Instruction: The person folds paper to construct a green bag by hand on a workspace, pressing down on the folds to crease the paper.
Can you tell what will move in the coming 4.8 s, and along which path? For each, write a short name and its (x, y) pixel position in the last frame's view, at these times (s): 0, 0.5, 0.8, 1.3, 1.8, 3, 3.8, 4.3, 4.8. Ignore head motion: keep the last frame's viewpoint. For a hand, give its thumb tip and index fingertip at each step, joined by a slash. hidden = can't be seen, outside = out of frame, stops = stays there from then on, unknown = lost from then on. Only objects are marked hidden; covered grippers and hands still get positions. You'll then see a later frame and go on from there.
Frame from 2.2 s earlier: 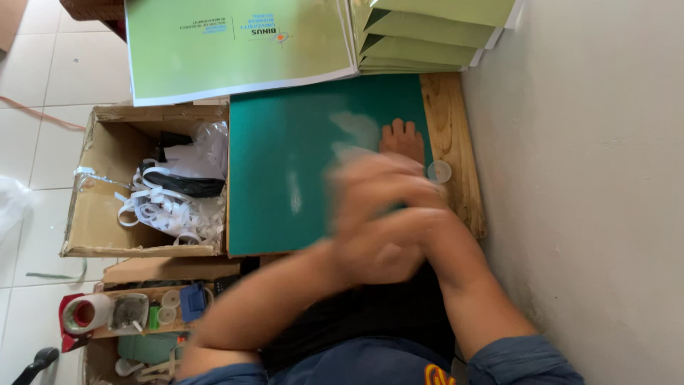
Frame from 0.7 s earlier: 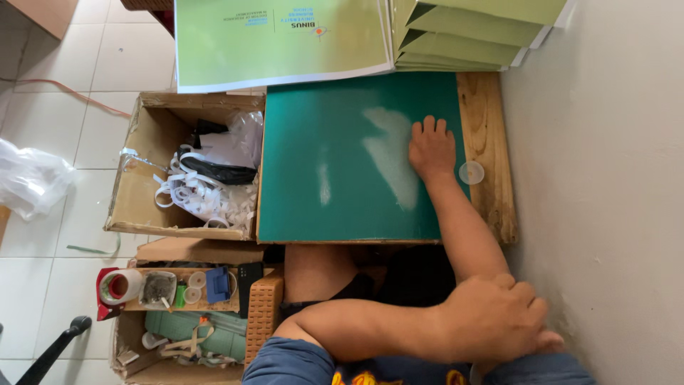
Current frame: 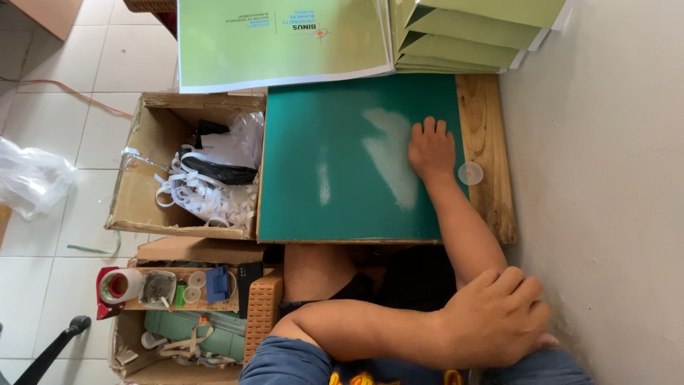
left hand: (553, 343)/(519, 310) (541, 336)/(514, 302) (525, 313)/(499, 279) (505, 311)/(506, 295) (473, 244)/(483, 223) (488, 270)/(488, 267) (489, 295)/(497, 281) (430, 204)/(481, 222) (408, 255)/(421, 241)
right hand: (417, 140)/(420, 135) (415, 140)/(418, 134) (413, 147)/(416, 139) (413, 153)/(415, 142) (413, 153)/(416, 147) (408, 155)/(410, 148) unknown

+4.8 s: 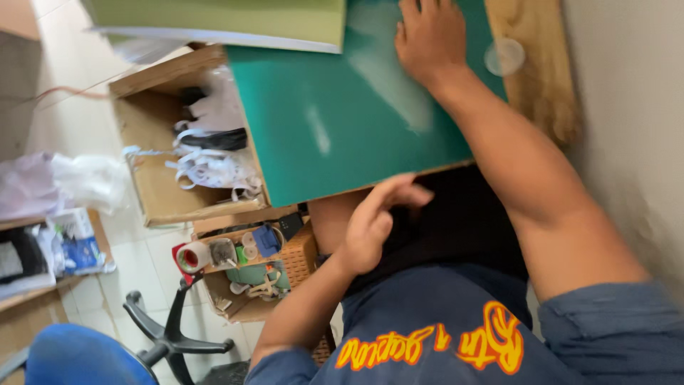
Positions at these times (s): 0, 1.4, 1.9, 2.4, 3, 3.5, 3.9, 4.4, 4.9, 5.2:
green paper bag: (219, 21) (313, 156) (292, 163) (296, 156) (302, 151) (322, 154) (353, 180) (360, 164) (356, 153) (359, 150)
left hand: (388, 216)/(412, 178) (349, 245)/(356, 214) (293, 229)/(297, 204) (241, 233)/(244, 203) (278, 144)/(284, 124) (292, 149)/(282, 109) (339, 99)/(314, 55) (324, 66)/(323, 33) (347, 91)/(342, 39) (344, 89)/(340, 39)

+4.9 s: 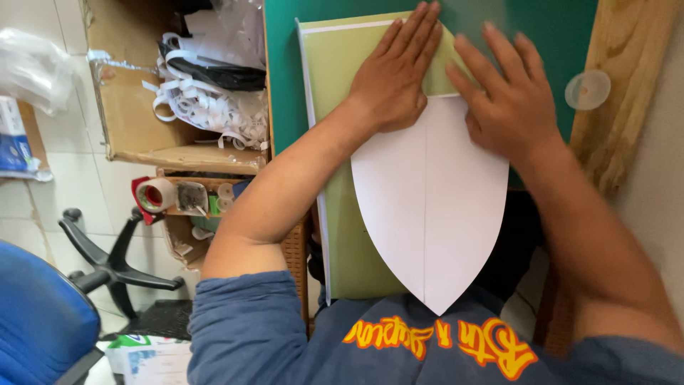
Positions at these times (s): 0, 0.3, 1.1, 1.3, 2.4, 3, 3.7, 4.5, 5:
green paper bag: (404, 166) (407, 162) (407, 167) (405, 168) (403, 169) (404, 176) (412, 170) (411, 177) (424, 187)
small round clear plastic lid: (588, 90) (588, 90) (588, 90) (589, 97) (477, 19) (467, 5) (400, 39) (578, 106) (594, 110)
left hand: (417, 89)/(436, 24) (413, 85)/(434, 23) (429, 88)/(437, 21) (426, 85)/(433, 21) (425, 90)/(430, 1) (429, 94)/outside (383, 142)/(324, 83) (381, 145)/(370, 97) (351, 135)/(330, 96)
right hand: (472, 98)/(451, 83) (467, 95)/(443, 64) (479, 94)/(461, 61) (578, 112)/(596, 69) (482, 77)/(470, 68) (459, 68)/(447, 60) (399, 68)/(380, 59) (566, 139)/(558, 130) (549, 209)/(552, 207)

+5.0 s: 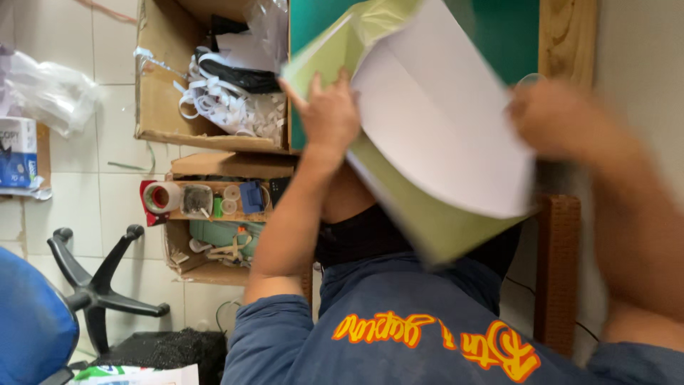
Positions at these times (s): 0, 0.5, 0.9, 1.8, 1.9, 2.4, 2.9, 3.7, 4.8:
green paper bag: (417, 128) (433, 123) (440, 137) (423, 112) (422, 111) (420, 112) (420, 115) (417, 126) (419, 126)
small round clear plastic lid: (530, 86) (530, 86) (530, 86) (530, 86) (530, 86) (530, 86) (530, 86) hidden (373, 34)
left hand: (355, 94)/(339, 64) (406, 224)/(406, 213) (417, 243)/(417, 237) (377, 79)/(395, 20) (378, 80)/(394, 20) (384, 67)/(390, 19) (396, 69)/(390, 23) (397, 79)/outside (365, 122)/(304, 65)
right hand: (515, 126)/(518, 133) (345, 17)/outside (396, 30)/(389, 28) (417, 84)/(408, 79) (431, 59)/(413, 42) (423, 59)/(405, 45) (423, 73)/(408, 47) (393, 31)/(393, 20) (370, 37)/(363, 34)

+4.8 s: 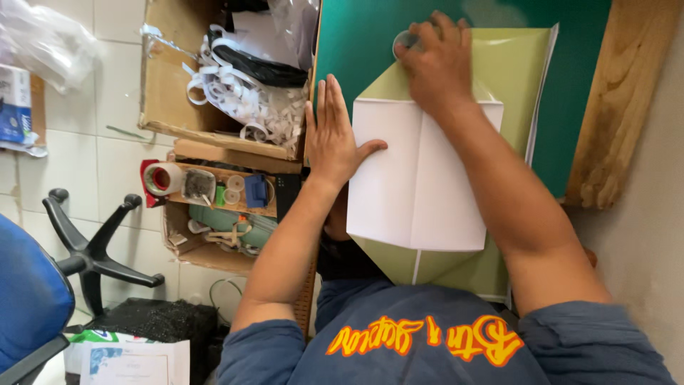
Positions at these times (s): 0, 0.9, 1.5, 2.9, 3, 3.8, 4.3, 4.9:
green paper bag: (444, 166) (439, 166) (437, 110) (425, 113) (427, 114) (451, 80) (438, 83) (438, 78)
small round clear plastic lid: (409, 46) (516, 111) (478, 15) (611, 113) (621, 121) stops
left hand: (386, 147)/(330, 80) (426, 175)/(448, 105) (415, 134)/(360, 81) (404, 127)/(325, 92) (404, 129)/(325, 93) (375, 124)/(376, 98) (433, 161)/(424, 104) (437, 153)/(420, 96)
right hand: (408, 56)/(400, 50) (502, 138)/(499, 127) (475, 59)/(472, 36) (576, 159)/(626, 129) (476, 216)/(498, 180) (500, 135)/(507, 111) (444, 134)/(456, 104) (433, 144)/(453, 104)

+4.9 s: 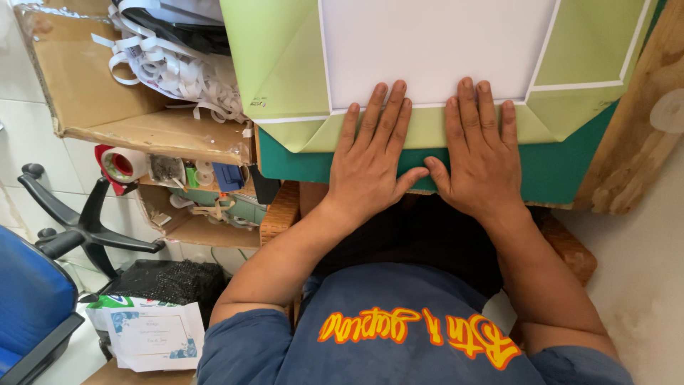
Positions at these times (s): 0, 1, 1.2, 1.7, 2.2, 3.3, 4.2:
green paper bag: (433, 64) (429, 105) (430, 105) (431, 101) (415, 176) (447, 169) (448, 129)
left hand: (428, 171)/(405, 97) (417, 146)/(319, 95) (335, 146)/(223, 107) (316, 141)/(252, 81) (411, 260)/(389, 242) (339, 139)/(323, 131) (432, 168)/(410, 97)
right hand: (424, 155)/(454, 97) (456, 134)/(561, 80) (530, 132)/(633, 96) (597, 132)/(661, 97) (424, 281)/(444, 247) (553, 160)/(574, 135) (435, 151)/(466, 104)

